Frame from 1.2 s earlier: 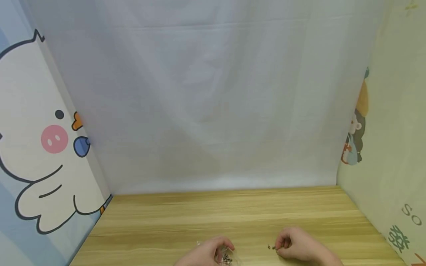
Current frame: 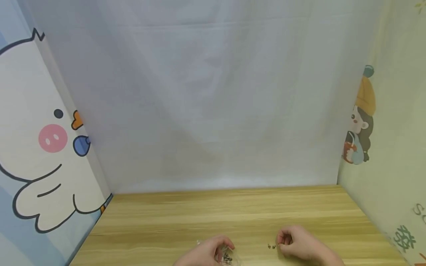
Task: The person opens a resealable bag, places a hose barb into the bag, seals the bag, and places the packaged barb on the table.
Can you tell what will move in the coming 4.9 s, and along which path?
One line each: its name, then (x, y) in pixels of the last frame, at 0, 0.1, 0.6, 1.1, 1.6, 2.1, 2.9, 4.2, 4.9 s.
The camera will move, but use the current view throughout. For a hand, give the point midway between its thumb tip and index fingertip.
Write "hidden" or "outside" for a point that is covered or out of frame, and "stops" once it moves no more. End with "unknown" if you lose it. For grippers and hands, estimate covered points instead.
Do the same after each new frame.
small metal hose barb: (278, 245) (277, 245) (278, 244) (274, 243) (254, 252) (243, 257) hidden hidden hidden
right hand: (273, 241) (273, 241) (272, 240) (268, 237) (249, 246) (238, 252) (229, 253) (224, 252) (224, 252)

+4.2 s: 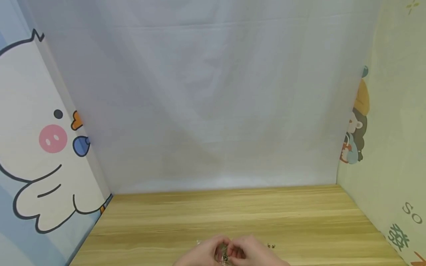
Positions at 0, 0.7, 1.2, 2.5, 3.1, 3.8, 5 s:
right hand: (224, 251) (224, 251) (226, 249) (263, 230) (268, 238) (267, 241) (267, 242)

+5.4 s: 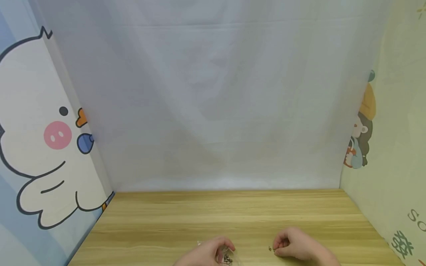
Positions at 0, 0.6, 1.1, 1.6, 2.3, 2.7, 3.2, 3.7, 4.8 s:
small metal hose barb: (274, 250) (274, 251) (274, 251) (276, 247) (264, 245) (255, 251) (239, 259) hidden hidden
right hand: (269, 245) (269, 245) (269, 245) (269, 242) (259, 240) (249, 244) (235, 252) (230, 254) (226, 250)

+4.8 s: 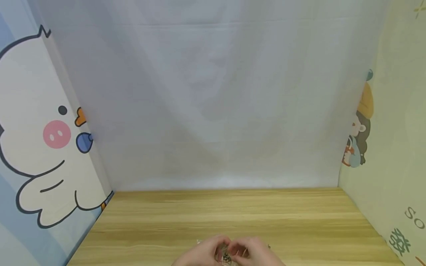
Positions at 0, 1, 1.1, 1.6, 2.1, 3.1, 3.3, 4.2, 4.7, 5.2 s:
right hand: (225, 248) (230, 244) (233, 241) (242, 230) (250, 227) (261, 237) (263, 240) stops

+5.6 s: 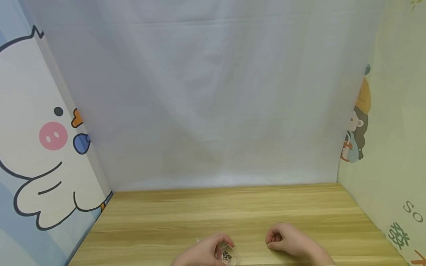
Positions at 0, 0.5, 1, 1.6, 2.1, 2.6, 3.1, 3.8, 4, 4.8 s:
small metal hose barb: (268, 244) (267, 243) (264, 242) (257, 245) (250, 249) (248, 250) (239, 253) hidden hidden hidden
right hand: (262, 239) (262, 238) (259, 238) (252, 240) (245, 244) (243, 246) (235, 248) (228, 249) stops

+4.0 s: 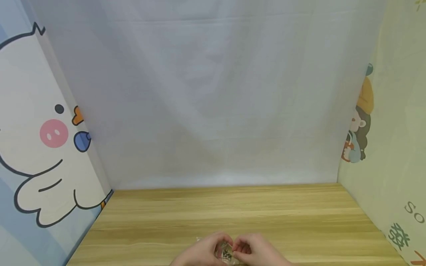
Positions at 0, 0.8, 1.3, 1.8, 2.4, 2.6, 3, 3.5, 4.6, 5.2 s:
left hand: (228, 247) (228, 248) (228, 247) (228, 247) (228, 247) (227, 247) (227, 246) (227, 246) (222, 239) (219, 228)
right hand: (228, 247) (226, 249) (225, 248) (225, 248) (227, 246) (227, 246) (228, 249) (226, 252) (231, 253) (236, 243)

